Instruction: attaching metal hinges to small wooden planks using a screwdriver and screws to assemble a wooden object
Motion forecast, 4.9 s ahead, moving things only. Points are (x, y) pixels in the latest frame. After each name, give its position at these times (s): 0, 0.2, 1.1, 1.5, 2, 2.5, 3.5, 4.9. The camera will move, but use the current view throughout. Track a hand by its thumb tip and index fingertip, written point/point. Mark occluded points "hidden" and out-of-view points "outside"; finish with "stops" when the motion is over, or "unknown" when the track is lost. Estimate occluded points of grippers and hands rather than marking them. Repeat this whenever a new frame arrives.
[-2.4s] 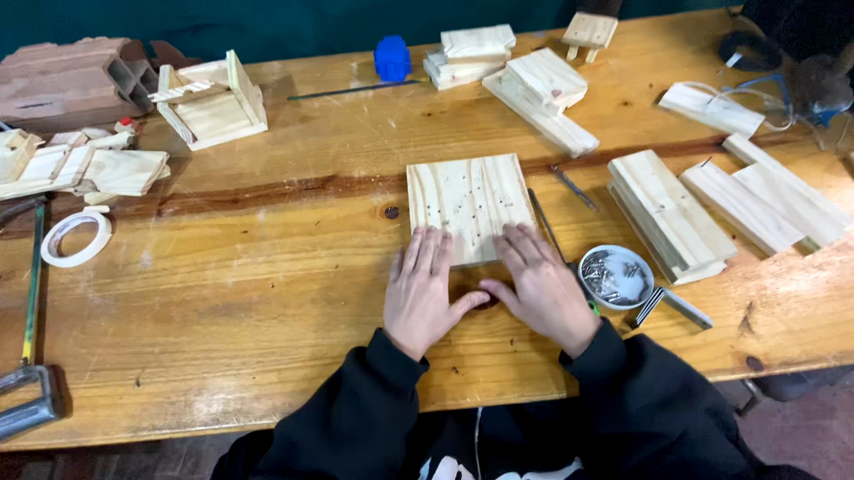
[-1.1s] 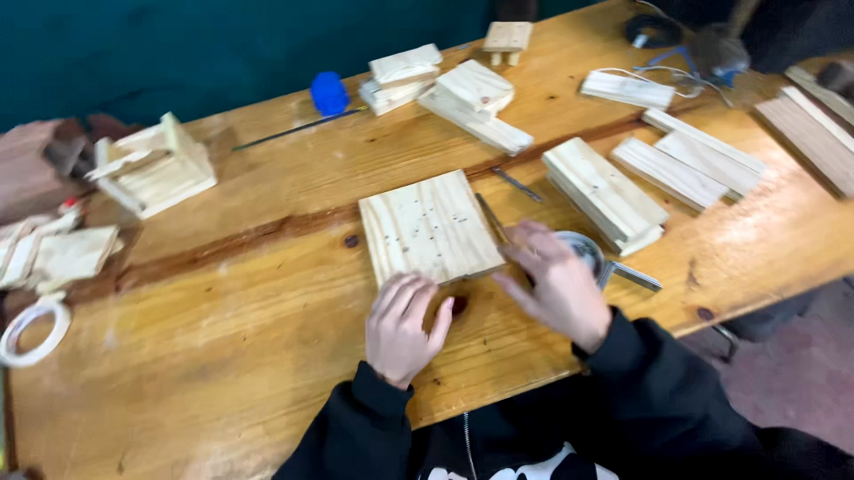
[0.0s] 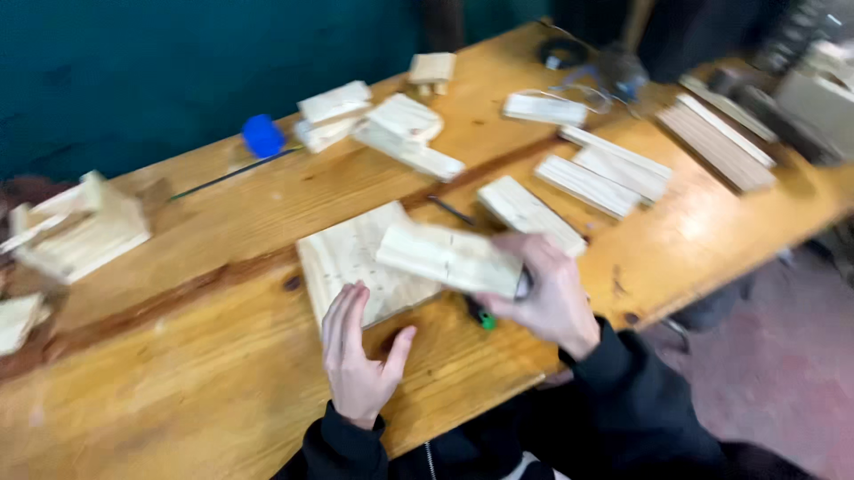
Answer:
small rectangular pine plank with pilot holes: (450, 259) (408, 326) (407, 350) (409, 350) (413, 352) (401, 348) (425, 395) (430, 397)
metal L-shaped bracket: (546, 281) (546, 281) (532, 291) (547, 279) (543, 284) (424, 353) (427, 372) (437, 381)
left hand: (403, 323)/(371, 294) (400, 356)/(338, 301) (415, 382)/(385, 336) (415, 382)/(387, 336) (415, 379)/(387, 336) (421, 385)/(380, 344) (418, 406)/(401, 359) (432, 441)/(407, 358)
right hand: (481, 291)/(496, 242) (445, 347)/(447, 292) (531, 300)/(526, 282) (566, 294)/(570, 278) (570, 283)/(567, 278) (434, 328)/(425, 323) (447, 378)/(442, 367) (450, 380)/(441, 370)

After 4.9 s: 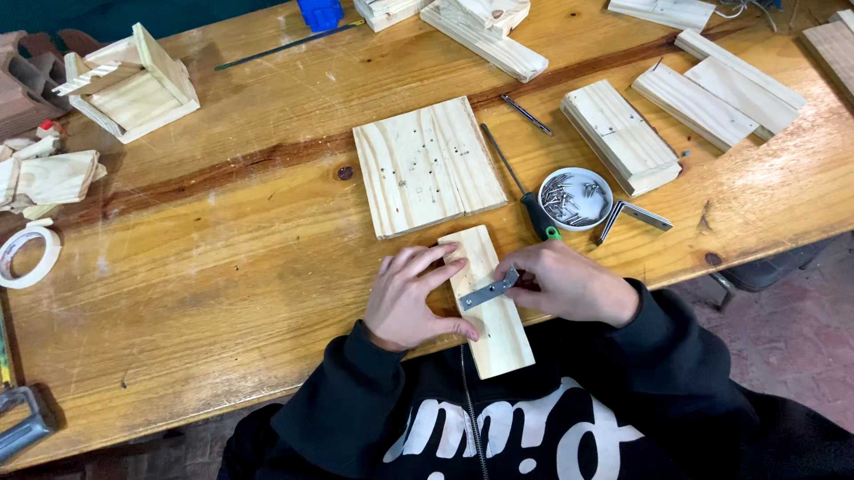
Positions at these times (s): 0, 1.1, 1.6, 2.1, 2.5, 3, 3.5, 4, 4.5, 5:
left hand: (480, 343)/(464, 262) (477, 316)/(456, 271) (477, 310)/(457, 279) (477, 303)/(460, 281) (477, 302)/(460, 282) (476, 304)/(461, 282) (474, 304)/(465, 285) stops
right hand: (506, 292)/(497, 281) (501, 280)/(498, 271) (519, 273)/(512, 263) (562, 209)/(558, 201) (566, 209)/(563, 205) (540, 223)/(532, 218) (486, 267)/(480, 258) (494, 278)/(477, 253) (498, 276)/(479, 249) (491, 280)/(476, 252)

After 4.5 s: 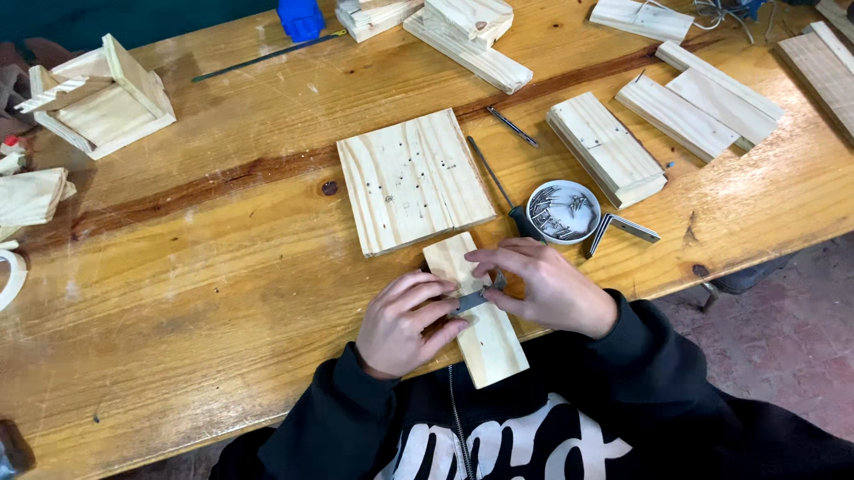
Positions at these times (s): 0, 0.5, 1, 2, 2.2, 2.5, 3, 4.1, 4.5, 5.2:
screwdriver with black and green handle: (510, 204) (510, 204) (510, 204) (512, 209) (521, 197) (602, 186) (555, 245) (507, 257) (496, 253) (474, 245)
small metal screw: (484, 291) (482, 295) (480, 295) hidden hidden hidden (488, 295) (474, 297) (467, 296) (461, 301)
left hand: (468, 320)/(459, 305) (468, 319)/(458, 306) (470, 321)/(459, 308) (491, 303)/(485, 288) (489, 301)/(484, 291) (484, 299)/(483, 289) (485, 301)/(482, 290) (484, 299)/(483, 290) (481, 309)/(472, 286) (472, 304)/(470, 284)
right hand: (490, 293)/(471, 267) (483, 297)/(467, 270) (477, 298)/(461, 271) (512, 237)/(522, 214) (526, 216)/(535, 204) (597, 196)/(699, 155) (580, 242)/(629, 160) (546, 255)/(542, 215) (497, 254)/(535, 203) (494, 239)/(486, 189)

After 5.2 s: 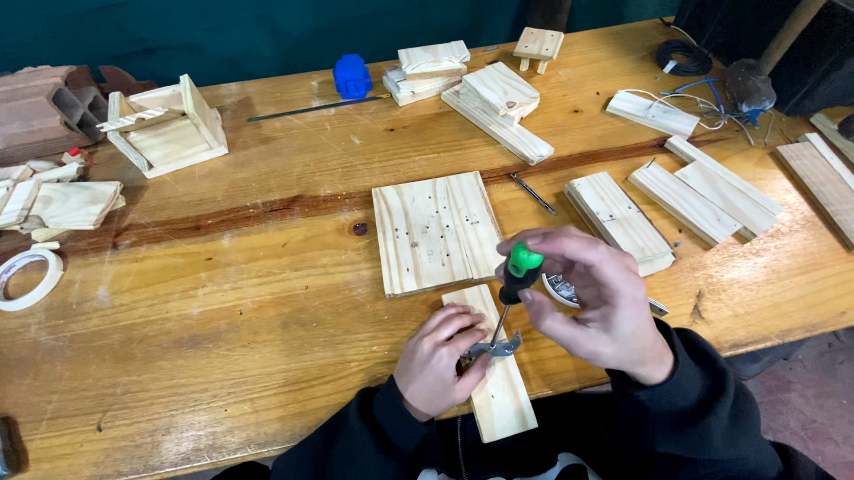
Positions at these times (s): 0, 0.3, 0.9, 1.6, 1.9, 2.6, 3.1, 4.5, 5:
screwdriver with black and green handle: (510, 296) (513, 297) (512, 300) (512, 302) (513, 303) (514, 309) (517, 303) (574, 243) (542, 285)
left hand: (489, 354)/(488, 334) (489, 354)/(489, 334) (489, 353)/(488, 334) (490, 354)/(489, 335) (488, 354)/(487, 335) (489, 355)/(488, 337) (483, 350)/(487, 335) (502, 392)/(490, 326) (504, 380)/(493, 335)
right hand: (526, 292)/(526, 248) (519, 295)/(533, 244) (515, 301)/(539, 253) (525, 293)/(537, 255) (510, 297)/(538, 257) (527, 304)/(535, 267) (517, 298)/(536, 254) (582, 250)/(615, 233) (546, 322)/(564, 305)

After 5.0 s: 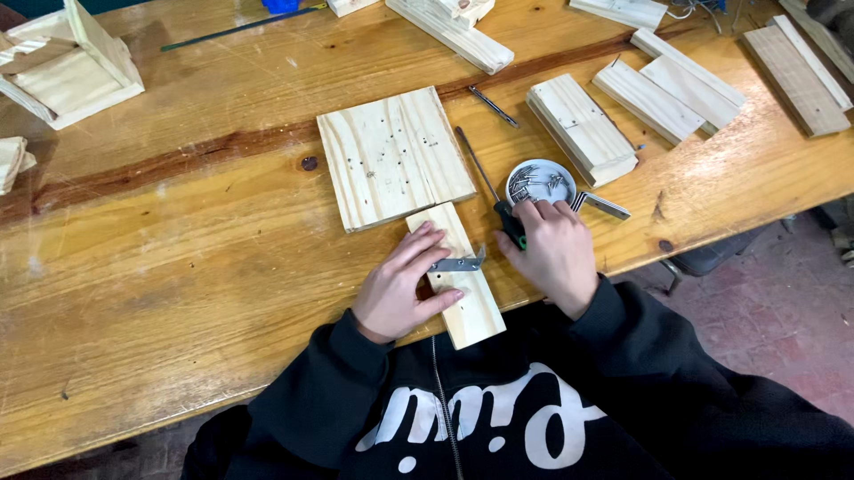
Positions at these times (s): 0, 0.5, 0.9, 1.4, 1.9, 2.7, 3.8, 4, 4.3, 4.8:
metal L-shaped bracket: (459, 264) (461, 266) (462, 265) (460, 263) (459, 264) (443, 272) hidden hidden hidden (458, 264)
left hand: (463, 297)/(449, 255) (456, 283)/(443, 261) (443, 276)/(442, 262) (441, 275)/(441, 263) (438, 275)/(438, 261) (428, 281)/(427, 271) (432, 284)/(425, 270) (429, 285)/(423, 270) (430, 285)/(424, 271) (433, 280)/(431, 271)
right hand: (504, 237)/(520, 217) (535, 186)/(529, 181) (526, 185)/(526, 187) (533, 160)/(539, 161) (531, 173)/(534, 171) (443, 259)/(451, 269) (435, 265)/(447, 272) (435, 267)/(451, 275) (433, 277)/(448, 271) (503, 247)/(509, 228)

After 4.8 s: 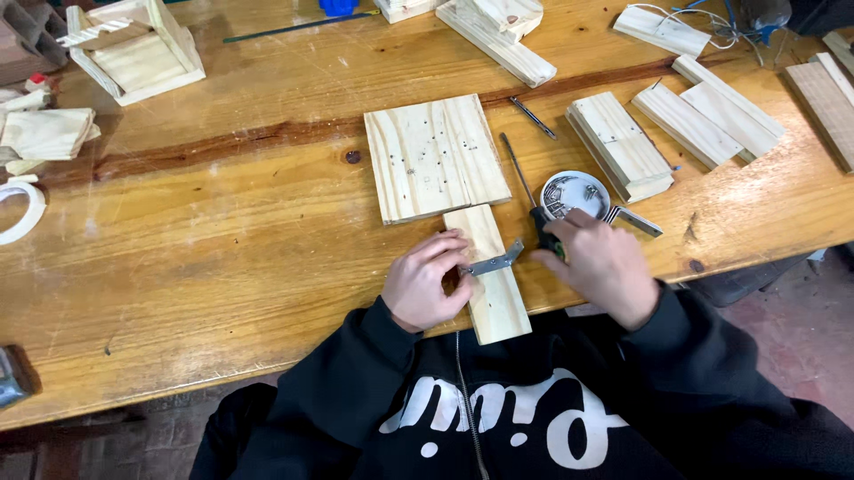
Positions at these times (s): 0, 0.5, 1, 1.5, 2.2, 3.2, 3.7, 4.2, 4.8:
screwdriver with black and green handle: (534, 205) (551, 171) (554, 211) (525, 213) (515, 216) (491, 215) (486, 215) (488, 214) (490, 224)
right hand: (539, 251)/(546, 234) (566, 203)/(585, 185) (588, 199)/(596, 142) (555, 193)/(548, 138) (498, 208)/(544, 155) (472, 214)/(503, 160) (470, 222)/(495, 167) (478, 216)/(504, 162) (480, 226)/(507, 179)

